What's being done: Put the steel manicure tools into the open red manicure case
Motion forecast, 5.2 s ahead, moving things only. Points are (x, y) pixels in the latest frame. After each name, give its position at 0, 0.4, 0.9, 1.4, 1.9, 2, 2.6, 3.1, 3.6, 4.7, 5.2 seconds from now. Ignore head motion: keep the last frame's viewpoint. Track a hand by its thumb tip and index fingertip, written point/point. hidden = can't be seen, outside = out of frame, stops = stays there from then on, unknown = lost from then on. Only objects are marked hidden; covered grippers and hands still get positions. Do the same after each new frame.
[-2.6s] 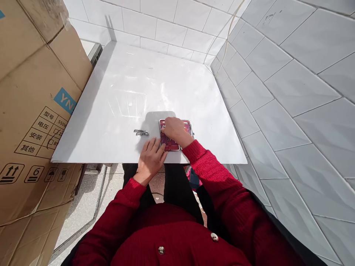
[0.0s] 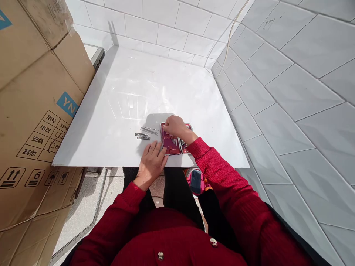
slim steel manicure tool: hidden (167, 134) (165, 134) (165, 133) (151, 124) (146, 127) (149, 130) stops
right hand: (166, 127)/(166, 131) (167, 132)/(165, 134) (166, 132)/(163, 131) (163, 131)/(163, 130) (153, 123)/(152, 124) (149, 125)/(148, 127) (173, 130)/(175, 133) (171, 131)/(173, 131) (171, 131)/(173, 132) (173, 130)/(173, 135) (173, 134)/(173, 136)

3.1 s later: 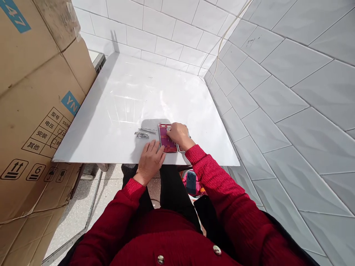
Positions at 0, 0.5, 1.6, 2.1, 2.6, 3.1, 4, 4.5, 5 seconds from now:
steel cuticle pusher: (169, 132) (169, 132) (170, 133) (170, 133) (169, 132) (168, 134) (147, 127) stops
right hand: (168, 132)/(170, 131) (169, 132)/(170, 132) (170, 130)/(170, 135) (170, 134)/(170, 136) (169, 133)/(169, 136) (166, 133)/(168, 134) (148, 127)/(149, 127) (171, 125)/(171, 129) (170, 131)/(171, 132)

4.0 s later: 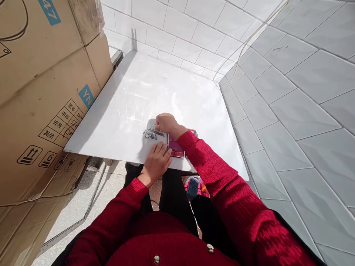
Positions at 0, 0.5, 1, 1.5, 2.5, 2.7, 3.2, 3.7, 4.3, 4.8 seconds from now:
right hand: (158, 127)/(158, 127) (181, 128)/(180, 132) (179, 134)/(179, 135) (179, 135)/(179, 136) (177, 131)/(178, 136) (178, 132)/(179, 136) (176, 132)/(178, 135) (177, 134)/(179, 137) (174, 131)/(176, 134) (174, 131)/(176, 130)

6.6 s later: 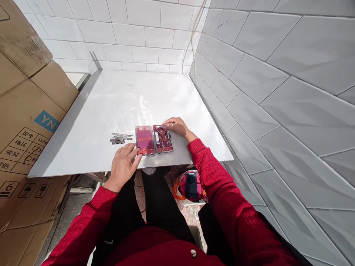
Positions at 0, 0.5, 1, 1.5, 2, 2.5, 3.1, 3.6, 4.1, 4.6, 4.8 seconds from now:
steel cuticle nippers: (161, 134) (161, 134) (161, 134) (161, 134) (163, 130) (175, 121) (168, 123) stops
small steel nail clipper: (157, 138) (157, 138) (157, 138) (157, 138) (157, 138) (157, 138) (158, 138) (177, 136) (179, 134) stops
left hand: (140, 153)/(140, 149) (147, 124)/(149, 125) (148, 124)/(149, 129) (148, 124)/(149, 130) (149, 125)/(150, 130) stops
right hand: (162, 128)/(163, 127) (161, 127)/(161, 128) (169, 124)/(170, 126) (166, 123)/(171, 126) (168, 124)/(170, 128) (185, 116)/(183, 120) (154, 141)/(162, 144) (178, 141)/(185, 145) (175, 134)/(177, 137) (169, 146)/(167, 148) (170, 146)/(168, 149)

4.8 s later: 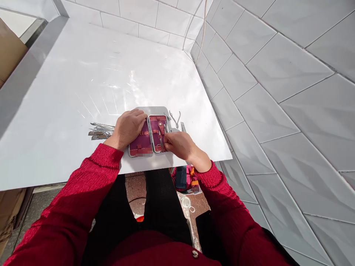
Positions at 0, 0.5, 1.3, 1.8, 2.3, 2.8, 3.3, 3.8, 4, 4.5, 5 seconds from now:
small steel scissors: (162, 142) (166, 152) (179, 133) stops
slanted steel nail clipper: (169, 131) (169, 131) (168, 130) (166, 127) (182, 121) hidden hidden hidden hidden hidden hidden
left hand: (145, 118)/(147, 121) (145, 118)/(148, 121) (145, 118)/(147, 122) (145, 119)/(148, 121) (145, 119)/(148, 120) (144, 120)/(148, 120) (145, 121)/(147, 122) (144, 121)/(148, 122) (144, 120)/(147, 121) (143, 118)/(148, 119) (131, 162)/(137, 154)
right hand: (169, 144)/(166, 147) (174, 151)/(174, 153) (171, 127)/(174, 132) (163, 121)/(168, 125) (177, 113)/(180, 118) (166, 128)/(168, 134) (163, 129)/(164, 135) (168, 118)/(169, 121) (175, 116)/(177, 120) (178, 121)/(176, 124) (176, 124)/(173, 126)

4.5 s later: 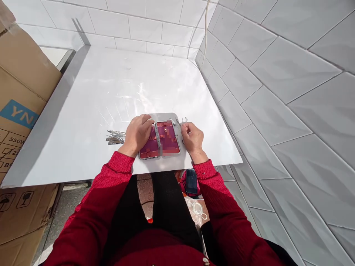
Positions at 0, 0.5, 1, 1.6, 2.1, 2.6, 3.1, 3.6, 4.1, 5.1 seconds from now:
left hand: (151, 124)/(155, 125) (141, 164)/(146, 157) (139, 162)/(144, 157) (139, 163)/(144, 157) (139, 164)/(144, 158) (140, 165)/(143, 161) (140, 166)/(144, 159) (139, 166)/(144, 159) (140, 166)/(145, 158) (139, 166)/(143, 162)
right hand: (183, 126)/(181, 129) (181, 129)/(179, 131) (182, 130)/(180, 133) (183, 128)/(182, 131) (156, 138)/(154, 141) (120, 143)/(121, 148) (117, 139)/(120, 144) (118, 143)/(120, 144) (121, 140)/(121, 140) (125, 147)/(126, 149)

